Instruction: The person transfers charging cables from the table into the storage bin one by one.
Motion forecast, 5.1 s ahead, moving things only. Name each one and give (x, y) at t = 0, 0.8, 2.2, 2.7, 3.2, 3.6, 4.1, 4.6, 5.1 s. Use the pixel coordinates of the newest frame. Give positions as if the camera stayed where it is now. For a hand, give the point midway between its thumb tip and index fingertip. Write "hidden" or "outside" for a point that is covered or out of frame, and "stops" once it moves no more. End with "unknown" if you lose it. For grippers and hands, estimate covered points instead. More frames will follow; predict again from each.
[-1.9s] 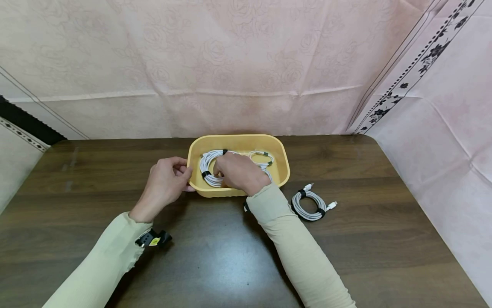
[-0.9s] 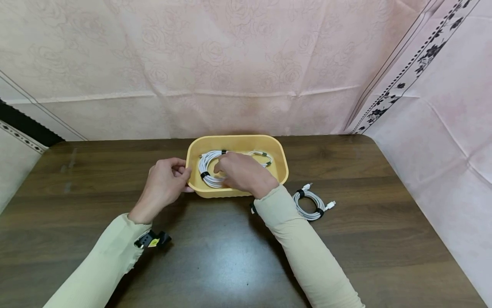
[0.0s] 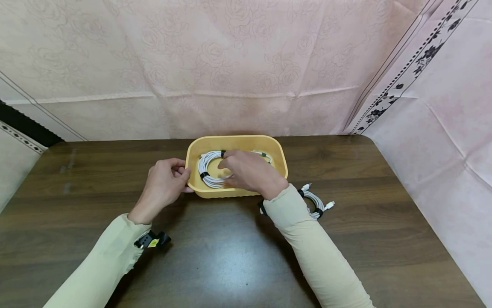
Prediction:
right hand: (223, 179) (226, 178) (243, 179) (248, 181) (255, 183) (258, 184) (264, 184) (266, 186) (270, 189)

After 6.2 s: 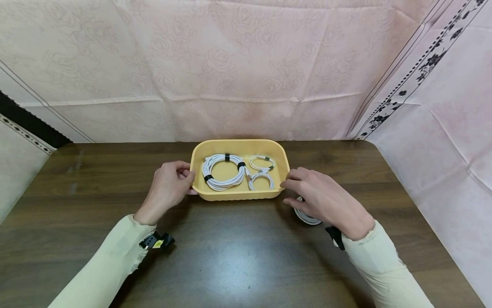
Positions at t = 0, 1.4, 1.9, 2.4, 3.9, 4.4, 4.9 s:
right hand: (281, 196) (297, 205) (302, 211) (303, 215) (310, 225) stops

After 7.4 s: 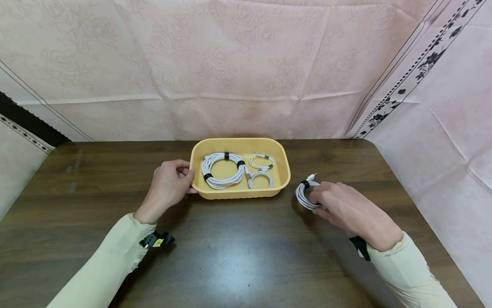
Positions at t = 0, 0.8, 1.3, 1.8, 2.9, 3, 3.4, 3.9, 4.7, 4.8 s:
medium white cable coil with black straps: (311, 195) (311, 191) (312, 189) (308, 185) (303, 180) (302, 180) (299, 178) (296, 176) (292, 172) (291, 172)
right hand: (316, 213) (316, 210) (316, 207) (313, 203) (307, 198) (306, 198) (303, 196) (300, 194) (295, 190) (295, 190)

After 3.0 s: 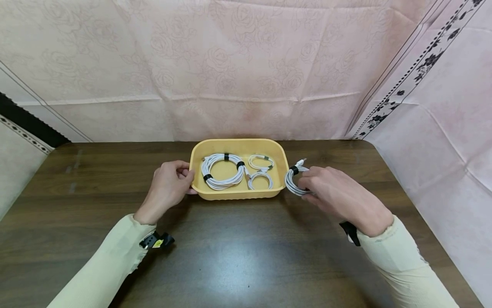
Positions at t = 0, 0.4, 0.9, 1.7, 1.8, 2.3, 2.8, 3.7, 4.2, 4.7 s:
medium white cable coil with black straps: (301, 181) (299, 179) (296, 176) (291, 173) (291, 172) (287, 170) (284, 169) (279, 167) (276, 165) (271, 165)
right hand: (305, 199) (303, 196) (300, 194) (295, 190) (294, 190) (291, 187) (287, 185) (284, 181) (282, 181) (278, 179)

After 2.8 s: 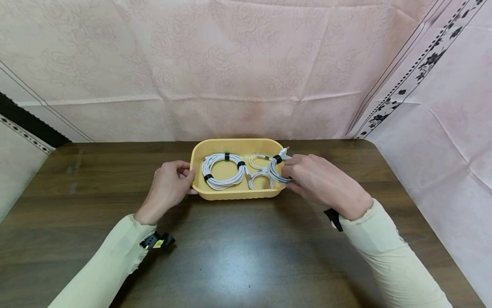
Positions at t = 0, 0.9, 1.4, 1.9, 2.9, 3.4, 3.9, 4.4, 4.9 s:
medium white cable coil with black straps: (284, 169) (280, 167) (277, 165) (272, 165) (267, 163) (264, 162) (260, 162) (258, 161) (255, 160)
right hand: (288, 185) (285, 181) (282, 181) (279, 179) (274, 178) (270, 178) (266, 178) (265, 176) (262, 174)

